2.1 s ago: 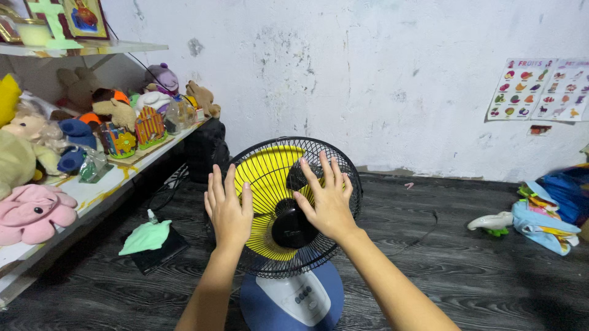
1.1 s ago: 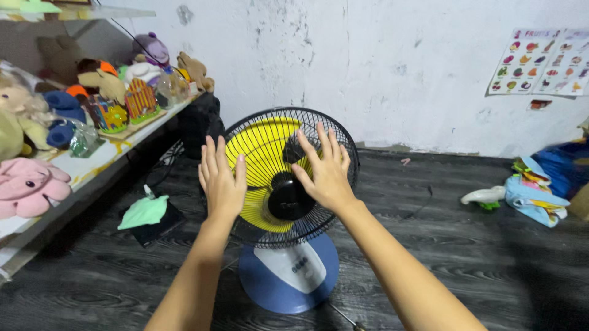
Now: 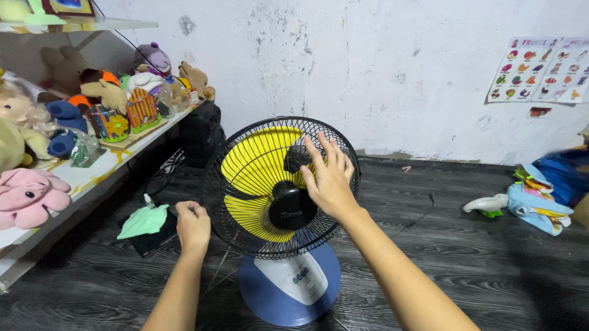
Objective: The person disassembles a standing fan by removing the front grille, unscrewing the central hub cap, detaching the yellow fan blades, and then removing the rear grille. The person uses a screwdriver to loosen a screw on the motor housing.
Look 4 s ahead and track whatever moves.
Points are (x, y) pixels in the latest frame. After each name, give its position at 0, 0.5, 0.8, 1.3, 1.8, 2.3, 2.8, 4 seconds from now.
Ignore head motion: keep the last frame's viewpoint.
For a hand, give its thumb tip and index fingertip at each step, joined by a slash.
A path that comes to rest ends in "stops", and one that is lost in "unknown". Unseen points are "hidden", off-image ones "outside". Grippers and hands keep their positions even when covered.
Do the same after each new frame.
left hand: (198, 205)/(192, 205) (196, 197)/(196, 200) (214, 168)/(199, 156) (282, 167)/(257, 136) (281, 168)/(257, 138) (278, 170)/(253, 140) (284, 172)/(260, 141) (197, 215)/(212, 207)
right hand: (304, 170)/(308, 140) (305, 170)/(309, 140) (354, 153)/(364, 142) (361, 173)/(359, 171) (359, 173)/(359, 174) (367, 181)/(364, 183) (367, 183)/(362, 182) (361, 153)/(360, 157)

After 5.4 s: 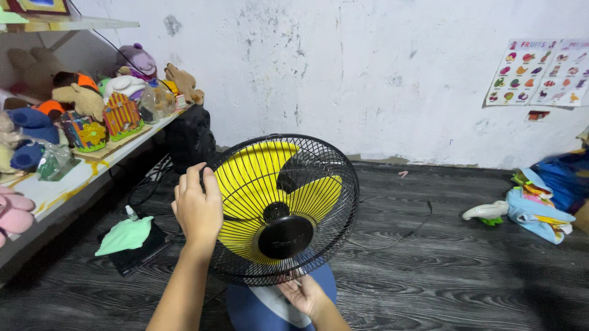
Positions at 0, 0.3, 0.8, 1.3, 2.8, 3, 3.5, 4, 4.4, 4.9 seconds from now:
black wire front fan grille: (283, 217) (282, 218) (281, 216) (283, 217) (288, 219) (292, 229) (319, 257) (345, 285) (371, 281) (392, 290)
left hand: (209, 172)/(204, 165) (208, 172)/(203, 166) (206, 172)/(202, 166) (213, 171)/(205, 152) (250, 184)/(214, 164) (256, 184)/(225, 170) (281, 208)/(258, 214) (344, 247)/(329, 256) (380, 269)/(363, 271) (365, 310)/(356, 286)
right hand: (295, 276)/(287, 272) (287, 273)/(282, 270) (279, 285)/(273, 283) (379, 205)/(382, 203) (364, 165)/(370, 167) (365, 174)/(371, 176) (385, 198)/(385, 204) (402, 230)/(413, 245) (427, 254)/(411, 259) (434, 306)/(451, 316)

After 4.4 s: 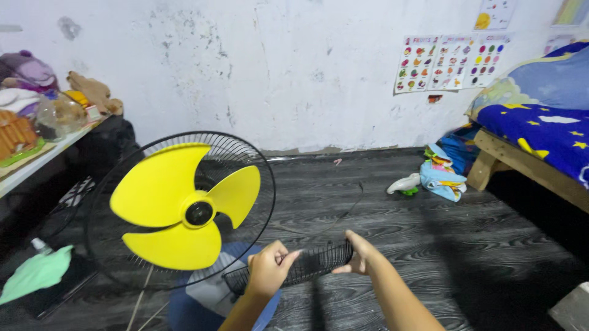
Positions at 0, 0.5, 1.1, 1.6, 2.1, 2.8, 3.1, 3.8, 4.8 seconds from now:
black wire front fan grille: (293, 267) (320, 270) (321, 283) stops
yellow three-blade fan propeller: (193, 208) (193, 208) (193, 208) (193, 208) (193, 208) (186, 209) (180, 205) (182, 210) (186, 212)
black round hub cap: (199, 213) (199, 213) (199, 213) (199, 213) (199, 213) (190, 213) (186, 211) (189, 214) (191, 216)
left hand: (298, 254)/(284, 259) (298, 295)/(290, 274) (302, 310)/(291, 291) (259, 286)/(252, 266) (200, 245)/(207, 245) (167, 229)/(169, 231) (173, 216)/(171, 214) (173, 212)/(176, 219) (174, 215)/(175, 218)
right hand: (345, 231)/(334, 238) (357, 276)/(374, 282) (349, 292)/(352, 292) (314, 229)/(327, 222) (226, 215)/(228, 202) (186, 227)/(201, 210) (178, 220)/(196, 204) (181, 221)/(192, 204) (185, 225)/(196, 212)

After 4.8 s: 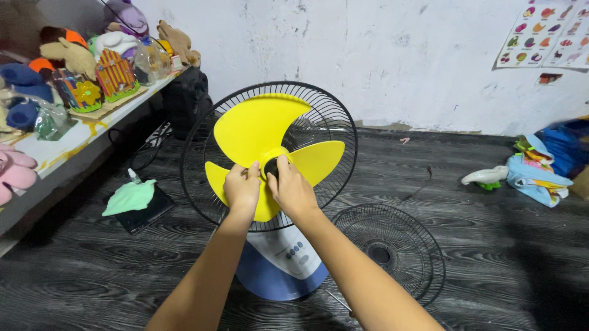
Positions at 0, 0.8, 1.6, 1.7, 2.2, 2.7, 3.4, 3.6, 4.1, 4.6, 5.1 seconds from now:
yellow three-blade fan propeller: (272, 163) (269, 170) (265, 164) (261, 162) (264, 160) (265, 154) (253, 163) stops
black round hub cap: (274, 168) (273, 176) (280, 172) (278, 168) (271, 165) (270, 161) (254, 171) (254, 169) (254, 169) (256, 169) (261, 170)
left hand: (256, 165)/(256, 168) (258, 174)/(256, 175) (265, 169)/(264, 171) (261, 165)/(262, 166) (254, 159)/(258, 157) (252, 150)/(258, 157) (243, 151)/(249, 156) (246, 155)/(249, 159) (245, 156)/(250, 160) (248, 157)/(251, 165) (248, 157)/(251, 168)
right hand: (269, 176)/(280, 165) (270, 183)/(279, 173) (273, 179)/(283, 162) (273, 177)/(282, 159) (265, 175)/(280, 159) (264, 171)/(280, 158) (246, 176)/(263, 163) (245, 176)/(262, 163) (245, 180)/(256, 171) (248, 178)/(256, 172) (251, 178)/(274, 170)

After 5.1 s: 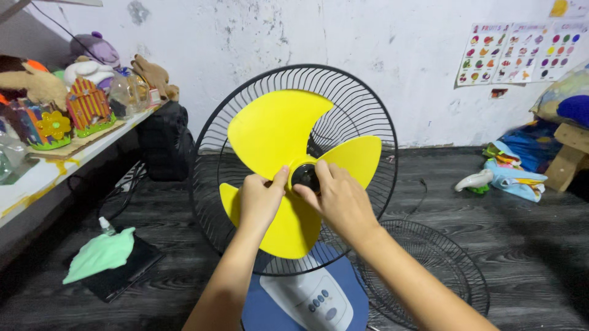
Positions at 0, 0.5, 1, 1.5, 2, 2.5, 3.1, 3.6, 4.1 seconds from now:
yellow three-blade fan propeller: (299, 172) (301, 172) (306, 171) (295, 173) (270, 174) (288, 175) stops
black round hub cap: (306, 178) (308, 179) (315, 177) (302, 180) (275, 181) (296, 182) stops
left hand: (286, 169)/(285, 182) (288, 168)/(285, 179) (291, 173)/(291, 190) (279, 170)/(279, 180) (255, 164)/(256, 172) (273, 171)/(269, 180) (266, 176)/(238, 169) (284, 198)/(269, 177) (286, 201)/(281, 179)
right hand: (298, 188)/(321, 176) (299, 184)/(324, 190) (315, 174)/(323, 193) (308, 196)/(303, 174) (278, 199)/(277, 178) (287, 192)/(310, 182) (303, 209)/(293, 180) (298, 207)/(308, 185) (298, 209)/(307, 185)

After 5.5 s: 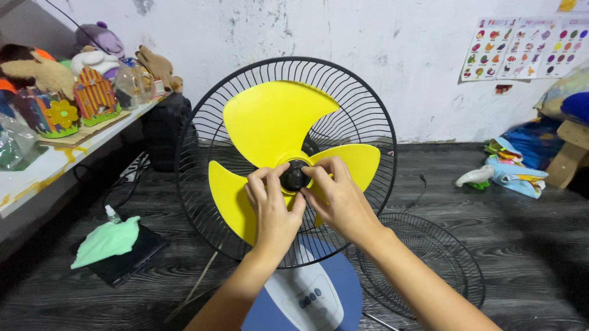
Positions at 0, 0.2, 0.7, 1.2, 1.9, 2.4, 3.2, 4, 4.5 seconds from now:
left hand: (302, 195)/(286, 168) (302, 196)/(286, 168) (302, 195)/(286, 168) (301, 194)/(286, 168) (303, 194)/(291, 171) (295, 196)/(297, 164) (287, 193)/(289, 163) (300, 196)/(290, 163) (305, 199)/(291, 162)
right hand: (303, 195)/(308, 170) (302, 195)/(311, 173) (305, 197)/(311, 172) (304, 198)/(315, 175) (313, 191)/(311, 169) (315, 186)/(312, 164) (310, 196)/(304, 169) (298, 191)/(309, 173) (305, 196)/(304, 163)

